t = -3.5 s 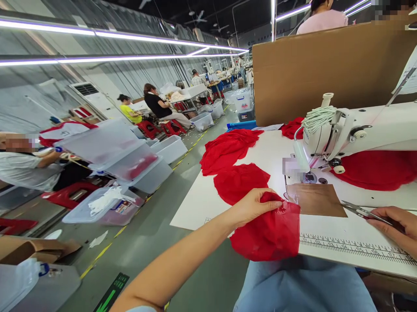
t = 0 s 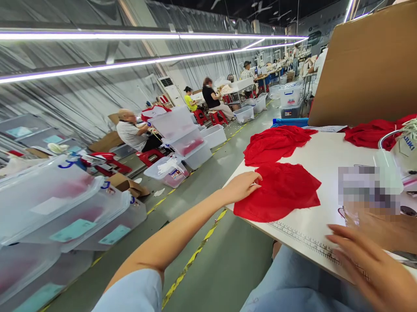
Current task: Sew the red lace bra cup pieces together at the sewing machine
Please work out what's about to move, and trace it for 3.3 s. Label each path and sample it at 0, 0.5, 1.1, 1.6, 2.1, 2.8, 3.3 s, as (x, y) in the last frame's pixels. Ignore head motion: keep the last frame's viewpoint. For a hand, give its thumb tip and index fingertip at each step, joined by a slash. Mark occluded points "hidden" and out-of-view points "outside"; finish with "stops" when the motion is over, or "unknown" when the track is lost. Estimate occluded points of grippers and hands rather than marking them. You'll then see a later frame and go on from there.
red lace cup piece: (262, 201) (263, 216) (256, 219) (257, 212) (258, 213) (254, 210) (302, 216)
red mesh cup lining piece: (293, 184) (293, 184) (293, 184) (293, 184) (297, 187) (314, 203) (334, 223)
left hand: (259, 185)/(261, 184) (266, 209)/(267, 211) (263, 208)/(256, 215) (258, 199)/(262, 202) (259, 199)/(262, 203) (262, 191)/(266, 195) (333, 178)/(329, 185)
right hand: (326, 251)/(311, 237) (279, 247)/(273, 248) (286, 198)/(288, 204) (289, 195)/(289, 200) (276, 178)/(270, 181) unknown

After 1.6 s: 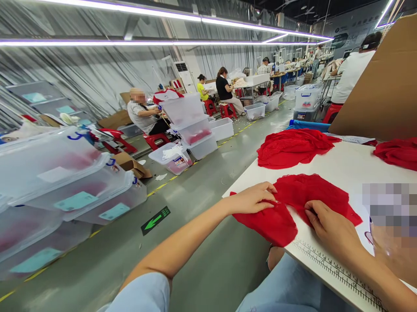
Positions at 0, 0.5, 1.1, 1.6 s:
red lace cup piece: (270, 220) (270, 222) (269, 218) (335, 240)
red mesh cup lining piece: (314, 195) (322, 202) (346, 225) (377, 257)
left hand: (273, 206)/(276, 209) (274, 207)/(276, 211) (280, 199)/(283, 204) (382, 203)/(374, 210)
right hand: (308, 208)/(306, 213) (297, 188)/(290, 189) unknown

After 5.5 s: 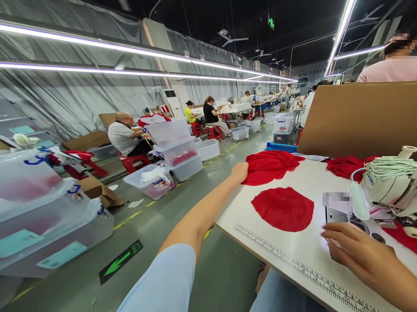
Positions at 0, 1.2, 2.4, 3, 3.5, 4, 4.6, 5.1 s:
red lace cup piece: (259, 170) (275, 155) (327, 265) (315, 223) (314, 192) (305, 217) (311, 221) (317, 304)
left hand: (253, 168)/(250, 164) (282, 125)/(285, 128) (340, 222)/(328, 225) (309, 185)/(308, 187) (297, 172)/(302, 160) (296, 189)/(296, 178) (300, 186)/(302, 180) (323, 282)/(342, 263)
right hand: (317, 242)/(305, 233) (306, 236)/(294, 233) (356, 256)/(342, 241) (338, 260)/(331, 241) (337, 262)/(330, 248) (348, 239)/(323, 224) (353, 246)/(334, 250) (347, 292)/(329, 293)

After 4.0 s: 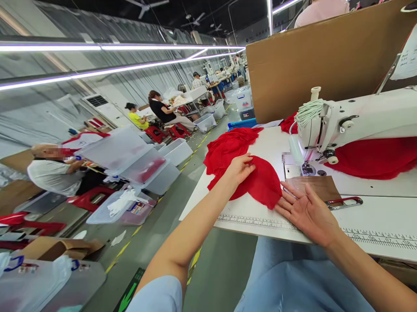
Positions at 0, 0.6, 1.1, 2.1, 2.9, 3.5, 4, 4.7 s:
red lace cup piece: (263, 181) (259, 183) (266, 248) (226, 216) (196, 211) (159, 189) (178, 196) (178, 196)
red lace cup piece: hidden hidden hidden hidden hidden hidden (221, 153) (217, 142)
left hand: (253, 158)/(252, 148) (254, 155)/(254, 148) (275, 229)/(290, 207) (247, 191)/(259, 184) (213, 184)/(214, 179) (206, 172)/(209, 174) (208, 173)/(209, 171) (203, 115)/(207, 123)
right hand: (300, 183)/(279, 180) (299, 188)/(287, 198) (294, 227)/(289, 232) (277, 215)/(273, 207) (246, 207)/(238, 197) (231, 203)/(229, 189) (228, 197)/(226, 188) (232, 178)/(231, 176)

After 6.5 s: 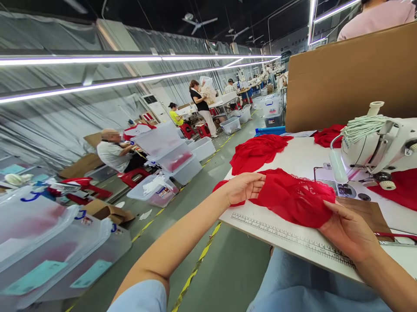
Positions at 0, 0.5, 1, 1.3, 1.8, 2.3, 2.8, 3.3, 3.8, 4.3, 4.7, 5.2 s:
red lace cup piece: (222, 186) (222, 186) (222, 186) (222, 186) (222, 186) (222, 186) (222, 186) (222, 186) (225, 196) (224, 200) (232, 204) (277, 232)
red lace cup piece: (295, 199) (294, 207) (301, 239) (302, 240) (284, 236) (303, 250) (311, 244) (318, 239) (326, 236) (324, 240) (320, 239) (327, 242)
left hand: (267, 176)/(265, 179) (275, 187)/(262, 187) (301, 221)/(299, 209) (301, 209)/(290, 215) (285, 197)/(276, 205) (297, 231)/(304, 208) (286, 202)/(280, 210) (286, 203)/(278, 209) (232, 182)/(231, 181) (236, 183)/(235, 185) (243, 196)/(240, 198) (286, 229)/(280, 232)
right hand: (320, 199)/(313, 184) (314, 209)/(308, 188) (314, 230)/(299, 218) (317, 221)/(313, 234) (309, 216)/(307, 210) (297, 248)/(298, 215) (301, 208)/(300, 215) (279, 229)/(277, 218) (282, 226)/(279, 230) (294, 211)/(286, 207) (294, 212)/(284, 209) (293, 217)/(288, 221)

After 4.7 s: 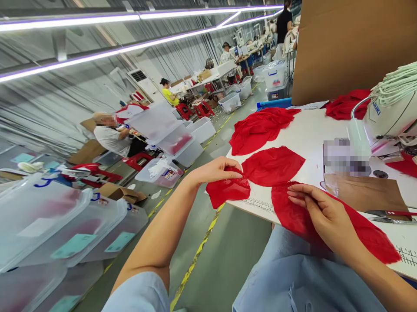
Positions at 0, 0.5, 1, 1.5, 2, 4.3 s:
red lace cup piece: (228, 188) (280, 232) (345, 248) (387, 276) outside hidden
red lace cup piece: (329, 221) (337, 225) (358, 246) (406, 277) outside hidden
left hand: (244, 177)/(240, 179) (293, 213)/(285, 215) (357, 228)/(332, 225) (403, 275)/(382, 268) outside/(396, 274) (292, 162)/(300, 161)
right hand: (301, 193)/(289, 189) (300, 199)/(293, 203) (366, 230)/(333, 220) (397, 257)/(396, 248) outside unknown

